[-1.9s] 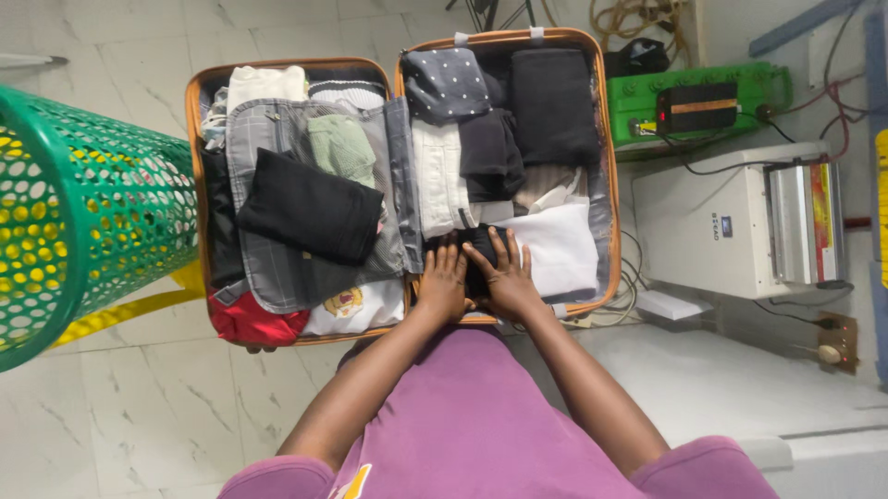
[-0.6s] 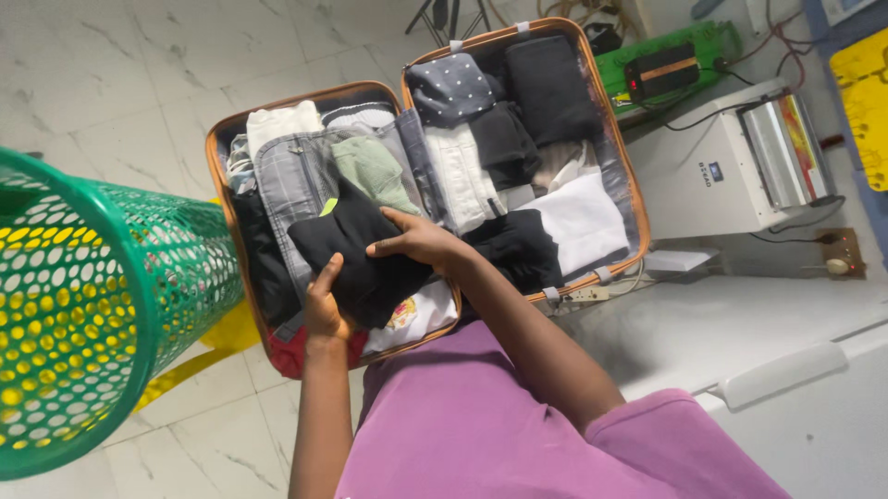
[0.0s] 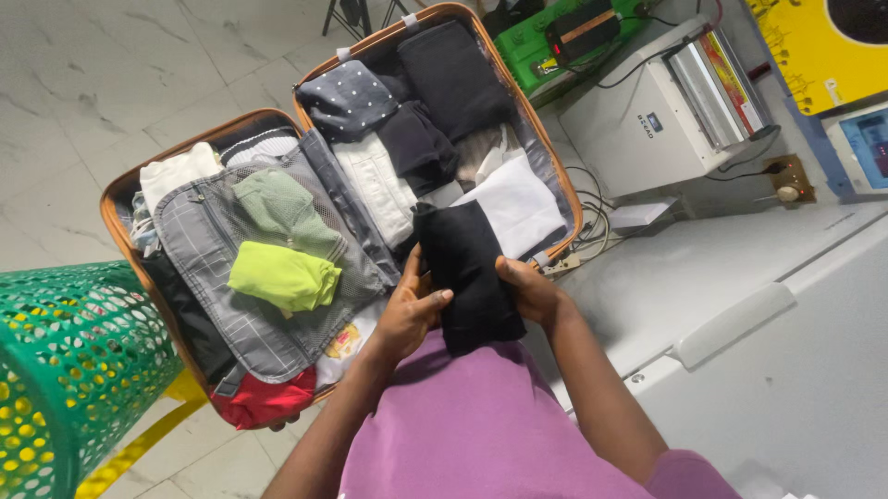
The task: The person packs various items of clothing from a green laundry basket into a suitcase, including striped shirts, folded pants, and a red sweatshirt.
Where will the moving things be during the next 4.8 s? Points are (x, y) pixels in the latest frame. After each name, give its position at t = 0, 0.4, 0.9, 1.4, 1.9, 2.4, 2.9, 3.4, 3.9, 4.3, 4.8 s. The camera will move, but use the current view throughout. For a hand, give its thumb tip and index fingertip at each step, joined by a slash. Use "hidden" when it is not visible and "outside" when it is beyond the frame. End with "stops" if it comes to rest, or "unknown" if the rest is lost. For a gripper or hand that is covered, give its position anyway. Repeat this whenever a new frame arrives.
folded black garment: (468, 277) (523, 205) (529, 183) (526, 191) (522, 196) (529, 192) stops
folded lime green garment: (283, 277) (283, 277) (283, 277) (283, 277) (283, 277) (294, 269) (492, 231) (489, 219) (501, 228) stops
folded white pants: (376, 187) (376, 187) (376, 187) (376, 187) (376, 187) (376, 187) (376, 187) (376, 187) (384, 183) (388, 186) (394, 215)
left hand: (450, 295)/(431, 236) (511, 237)/(474, 195) (527, 235)/(486, 204) (504, 278)/(493, 224) (386, 249)/(347, 233) (292, 270)/(282, 273) (474, 267)/(432, 236) (465, 289)/(456, 230) (421, 202)/(372, 226) (392, 200)/(398, 229) (384, 240)/(374, 242)
right hand: (498, 259)/(468, 264) (553, 206)/(539, 185) (563, 199)/(570, 166) (495, 240)/(504, 176) (492, 242)/(503, 178) (484, 224)/(494, 185) (501, 237)/(495, 212) (479, 253)/(468, 213) (423, 169)/(435, 130) (409, 205)/(437, 174) (427, 225)/(437, 203)

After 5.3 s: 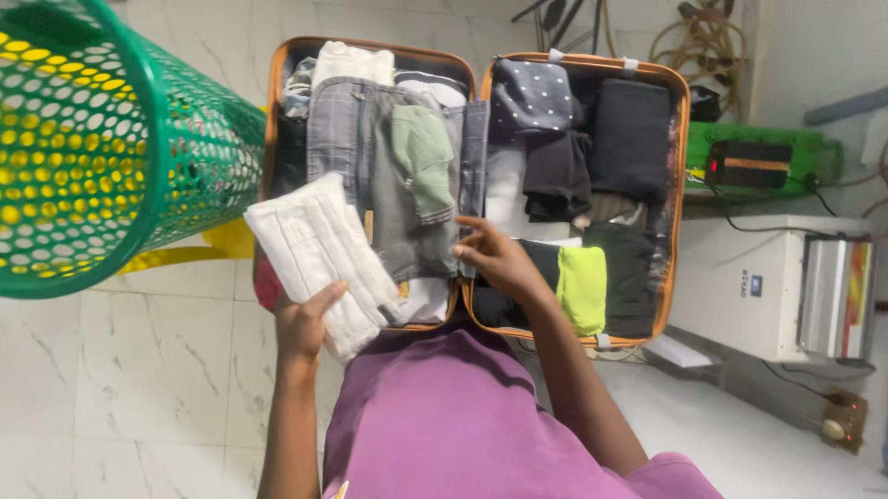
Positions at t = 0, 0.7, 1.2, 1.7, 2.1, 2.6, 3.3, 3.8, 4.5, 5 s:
folded white pants: (322, 263) (249, 287) (222, 304) (209, 303) (255, 278) (314, 248) (420, 108) (431, 107) (441, 95) (441, 95)
gray mesh suitcase divider flap: (388, 180) (388, 180) (399, 169) (428, 173) (507, 166) (528, 188) (544, 186) stops
folded black pants: (289, 155) (289, 155) (289, 155) (289, 155) (289, 155) (289, 155) (289, 155) (289, 155) (308, 172) (366, 187)
left hand: (338, 286)/(334, 272) (272, 301)/(259, 279) (247, 316)/(233, 297) (232, 318)/(221, 295) (261, 313)/(265, 287) (305, 269)/(307, 235) (417, 154)/(387, 104) (375, 158)/(373, 149) (320, 169)/(313, 171) (372, 186)/(387, 180)
right hand: (454, 250)/(455, 221) (461, 213)/(487, 175) (375, 252)/(373, 247) (469, 215)/(474, 211) (558, 231)/(572, 225) (562, 274)/(592, 273) (433, 128)/(476, 85) (380, 103)/(392, 71) (319, 199)/(349, 162) (384, 208)/(401, 181)

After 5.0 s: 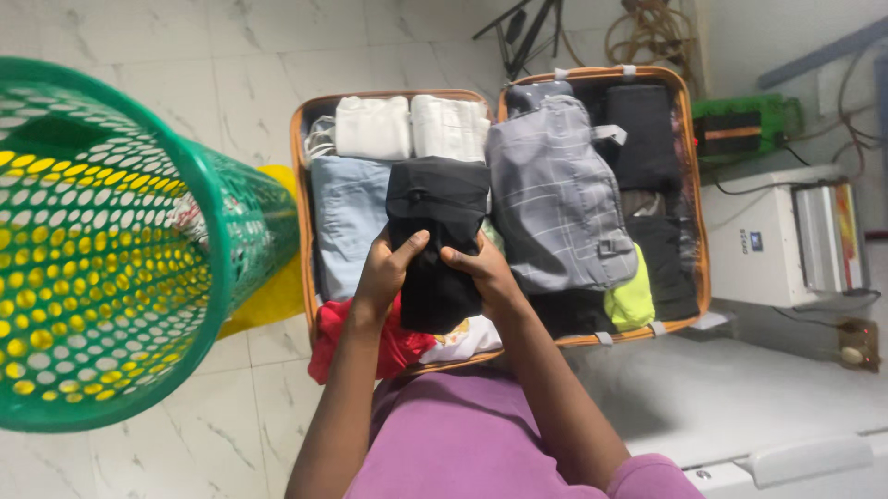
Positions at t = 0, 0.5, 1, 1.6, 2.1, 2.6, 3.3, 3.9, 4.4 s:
gray mesh suitcase divider flap: (558, 197) (534, 182) (463, 201) (445, 196) stops
folded black pants: (436, 238) (719, 290) (721, 250) (589, 180) (564, 183) (555, 180) (567, 168) (544, 176) (551, 173)
left hand: (426, 234)/(432, 223) (600, 287)/(614, 238) (409, 255)/(408, 240) (492, 256)/(459, 232) (576, 241)/(550, 195) (555, 231)/(533, 197) (572, 198)/(541, 168) (565, 202)/(526, 158) (571, 197)/(533, 155)
right hand: (446, 253)/(445, 221) (701, 297)/(712, 272) (709, 265)/(706, 229) (572, 195)/(572, 155) (548, 203)/(545, 174) (535, 194)/(527, 171) (561, 169)/(570, 143) (517, 122)/(506, 81) (511, 135)/(508, 103)

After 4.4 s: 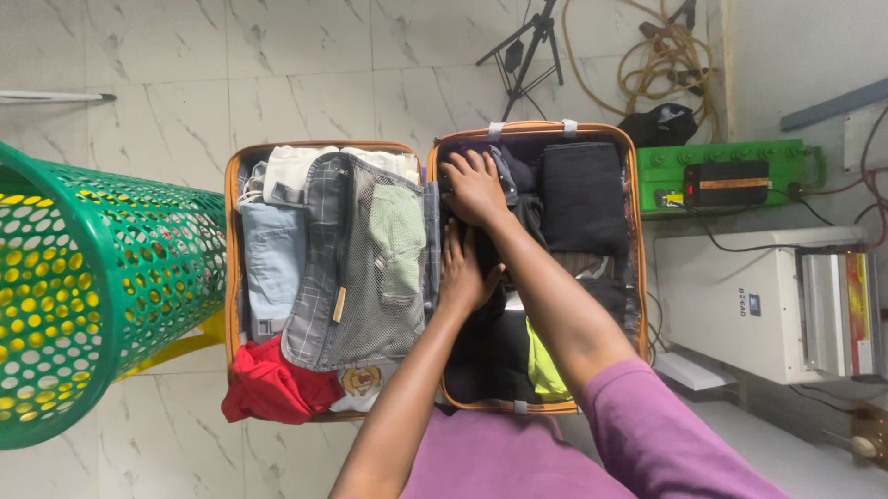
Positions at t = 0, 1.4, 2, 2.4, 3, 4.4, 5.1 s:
gray mesh suitcase divider flap: (361, 261) (361, 261) (358, 277) (358, 280) (374, 307) (310, 308) (301, 410)
folded black pants: (469, 249) (457, 274) stops
red sweatshirt: (280, 384) (280, 384) (280, 384) (280, 384) (303, 385) (289, 435) (388, 402)
left hand: (504, 267)/(465, 221) (495, 395)/(502, 335) (321, 355)/(283, 335) (341, 374)/(323, 338) (249, 392)/(259, 376) (247, 460)/(253, 453) (300, 410)/(307, 411)
right hand: (445, 198)/(443, 165) (532, 343)/(543, 314) (429, 373)/(461, 336) (387, 352)/(398, 329) (308, 418)/(317, 375) (385, 284)/(399, 255) (473, 381)/(468, 358)

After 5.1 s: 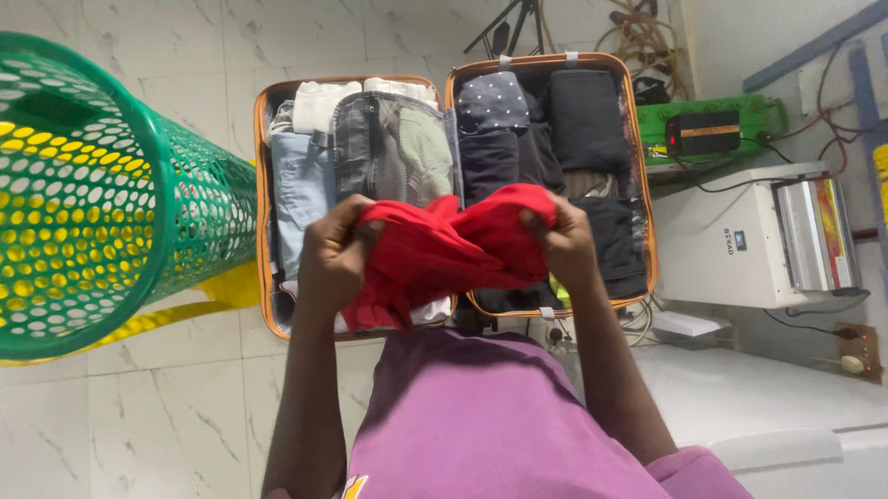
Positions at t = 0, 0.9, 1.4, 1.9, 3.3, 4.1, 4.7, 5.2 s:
red sweatshirt: (444, 254) (503, 249) (450, 208) (547, 47) (432, 177) (464, 174) (452, 167) (444, 156)
left hand: (379, 225)/(385, 225) (483, 294)/(501, 287) (332, 162)/(352, 151) (205, 65)/(204, 29) (448, 303)/(463, 281) (455, 329)/(470, 325) (400, 259)/(421, 241) (405, 265)/(352, 246)
right hand: (524, 215)/(516, 202) (510, 312)/(515, 233) (585, 171)/(605, 157) outside (563, 145)/(554, 158) (666, 169)/(647, 158) (654, 122)/(659, 117) (526, 178)/(535, 175)

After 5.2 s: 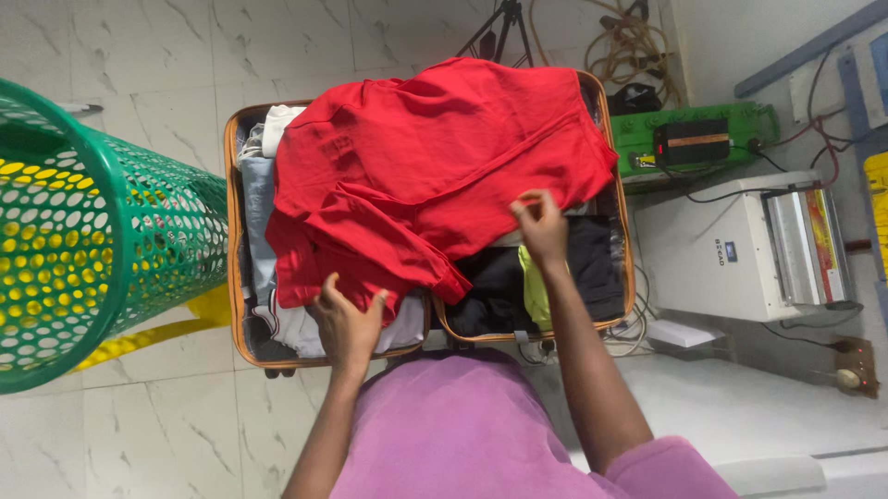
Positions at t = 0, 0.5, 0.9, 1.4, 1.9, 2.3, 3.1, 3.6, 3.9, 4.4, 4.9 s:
red sweatshirt: (430, 180) (435, 186) (425, 179) (422, 188) (426, 184) (428, 186) (436, 186) (442, 239) (458, 213) (439, 217) (458, 191)
left hand: (386, 295)/(332, 275) (331, 327)/(329, 320) (366, 272)/(335, 242) (316, 233)/(317, 227) (323, 254)/(324, 253) (394, 298)/(393, 288) (358, 319)/(363, 309) (355, 371)/(352, 345) outside (500, 309)/(584, 263) (453, 98)/(463, 72)
right hand: (513, 204)/(523, 200) (495, 241)/(498, 234) (479, 206)/(484, 171) (559, 152)/(569, 107) (568, 126)/(586, 82) (578, 166)/(572, 142) (600, 217)/(605, 210) (598, 295)/(605, 284) (631, 270)/(669, 264) (576, 137)/(575, 108) (584, 88)/(583, 82)

